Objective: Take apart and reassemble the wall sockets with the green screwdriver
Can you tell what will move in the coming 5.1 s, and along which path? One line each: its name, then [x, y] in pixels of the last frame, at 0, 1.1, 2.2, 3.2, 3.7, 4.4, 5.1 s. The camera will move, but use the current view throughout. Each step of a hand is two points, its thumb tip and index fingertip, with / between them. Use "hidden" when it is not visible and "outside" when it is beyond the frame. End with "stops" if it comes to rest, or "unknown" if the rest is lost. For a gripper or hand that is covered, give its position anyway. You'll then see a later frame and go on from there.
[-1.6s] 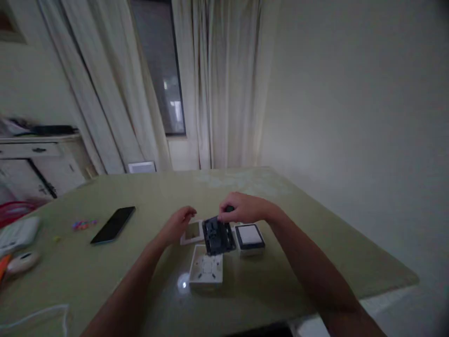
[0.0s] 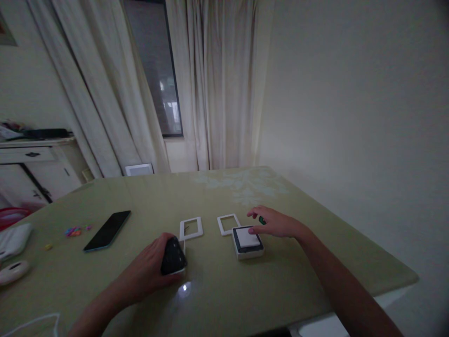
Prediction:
green screwdriver: [265, 222] [278, 227] [243, 214] [240, 235] [246, 237] [255, 250] [256, 244]
dark socket module with white face: [173, 256] [171, 248] stops
empty white socket back box: [177, 264] [165, 227] stops
dark switch module in white box: [248, 242] [248, 242] [231, 260] [216, 265] stops
white switch rocker cover: [253, 237] [253, 237] [235, 258] [221, 265] [222, 263] stops
white switch rocker cover: [243, 238] [243, 238] [225, 260] hidden hidden hidden hidden
left hand: [179, 274]/[176, 247] [174, 246]/[172, 243] [233, 278]/[235, 245] [230, 277]/[230, 249] [233, 275]/[232, 248] stops
right hand: [248, 231]/[247, 217] [253, 224]/[249, 217] [234, 170]/[233, 190] [255, 191]/[253, 211] [266, 200]/[261, 218] [287, 230]/[273, 241] [266, 230]/[265, 235]

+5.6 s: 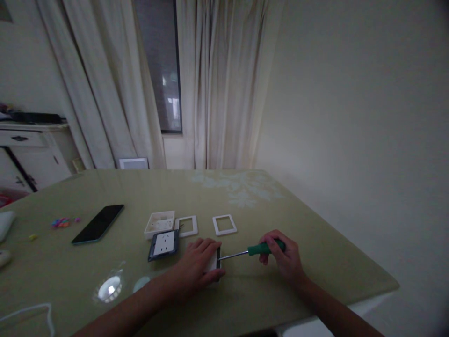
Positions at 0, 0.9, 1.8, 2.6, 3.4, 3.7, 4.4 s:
green screwdriver: [252, 250] [251, 240] [266, 259] [258, 245] [259, 257] [258, 249] [254, 241]
dark switch module in white box: [212, 261] [225, 261] [225, 261] [223, 258] stops
white switch rocker cover: [213, 261] [227, 261] [227, 261] [225, 257] [221, 256] stops
left hand: [224, 271]/[224, 248] [238, 276]/[235, 255] [237, 274]/[234, 254] [234, 271]/[230, 251] [231, 266]/[225, 248] stops
right hand: [266, 237]/[262, 244] [258, 244]/[258, 247] [269, 264]/[260, 254] [262, 253]/[255, 248] [260, 263]/[255, 255] [262, 254]/[254, 246] [257, 247]/[250, 241]

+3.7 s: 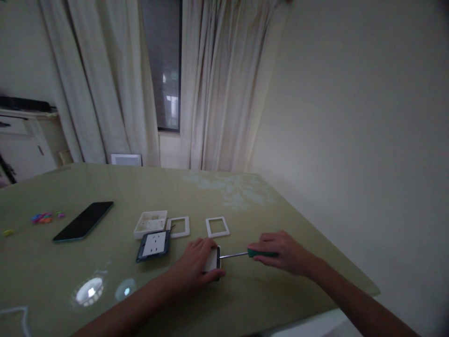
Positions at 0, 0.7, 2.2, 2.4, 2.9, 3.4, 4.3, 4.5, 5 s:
green screwdriver: [250, 253] [247, 245] [248, 259] [247, 259] [244, 245] [233, 237] [241, 258] [240, 260] [252, 237]
dark switch module in white box: [211, 261] [211, 260] [209, 259] [210, 259] [210, 261] [210, 263] [209, 261] [215, 272] [206, 269]
white switch rocker cover: [213, 260] [213, 259] [211, 257] [211, 257] [212, 260] [211, 261] [210, 259] [214, 266] [215, 231]
left hand: [222, 272]/[218, 252] [222, 269]/[219, 252] [217, 267]/[215, 250] [218, 267]/[215, 250] [221, 274]/[221, 250] [219, 269]/[219, 253] [219, 269]/[219, 253] [224, 278]/[223, 258] [225, 234]/[218, 231]
right hand: [254, 259]/[246, 250] [250, 251]/[243, 245] [250, 265]/[243, 255] [250, 264]/[244, 254] [247, 251]/[244, 250] [238, 238]/[236, 241] [241, 264]/[237, 258] [240, 267]/[237, 260] [253, 239]/[250, 241]

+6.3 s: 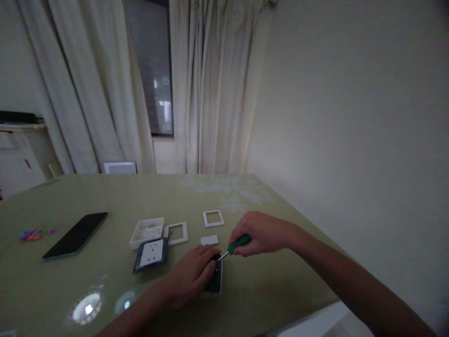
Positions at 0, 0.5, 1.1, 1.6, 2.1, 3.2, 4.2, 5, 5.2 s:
green screwdriver: [232, 249] [237, 255] [248, 259] [260, 233] [258, 227] [227, 221] [213, 233] [215, 239] [214, 240]
dark switch module in white box: [210, 275] [210, 275] [211, 275] [205, 272] [205, 272] [204, 278] stops
left hand: [218, 262]/[224, 256] [220, 267]/[224, 255] [216, 265]/[216, 263] [232, 229]/[234, 228] [209, 240]/[213, 233] [210, 281]/[214, 256] stops
right hand: [238, 253]/[230, 252] [238, 261]/[233, 257] [250, 261]/[248, 256] [262, 234]/[260, 236] [254, 234]/[254, 231] [220, 195]/[224, 194] [202, 215]/[206, 216] [206, 219]/[208, 222] [205, 219]/[207, 222]

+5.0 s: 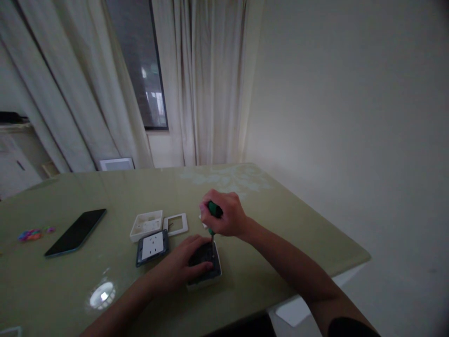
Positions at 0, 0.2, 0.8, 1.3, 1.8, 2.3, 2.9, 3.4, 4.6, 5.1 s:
green screwdriver: [212, 227] [211, 229] [212, 228] [213, 224] [210, 223] [208, 224] [215, 216] stops
dark switch module in white box: [204, 265] [205, 266] [205, 264] [205, 261] [204, 257] stops
left hand: [211, 266]/[214, 242] [211, 266]/[213, 243] [211, 265]/[214, 243] [210, 259]/[209, 232] [209, 254]/[208, 232] [208, 252]/[212, 235] [210, 255]/[217, 235] [211, 255]/[216, 234] [211, 252]/[215, 232] [223, 234]/[218, 232]
right hand: [202, 209]/[204, 212] [200, 209]/[203, 212] [202, 207]/[205, 210] [204, 206]/[203, 209] [194, 210]/[201, 212] [198, 213]/[200, 211] [203, 200]/[213, 199] [204, 209]/[199, 205] [211, 207]/[194, 209] [203, 211]/[191, 197]

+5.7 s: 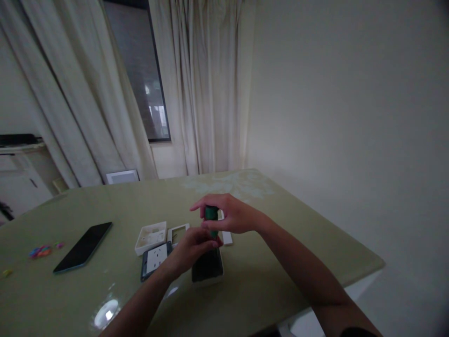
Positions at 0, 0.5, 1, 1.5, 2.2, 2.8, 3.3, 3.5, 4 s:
green screwdriver: [213, 230] [216, 230] [216, 229] [212, 223] [229, 214] [229, 213] stops
left hand: [221, 244]/[220, 243] [221, 245]/[218, 242] [222, 246]/[220, 241] [218, 239]/[215, 237] [211, 252]/[213, 253] [217, 256]/[214, 258] [215, 257]/[213, 260] [216, 255]/[212, 258] [213, 233]/[210, 239]
right hand: [202, 227]/[191, 214] [203, 227]/[192, 212] [205, 225]/[194, 211] [205, 220]/[195, 199] [217, 202]/[212, 178] [219, 199]/[213, 176] stops

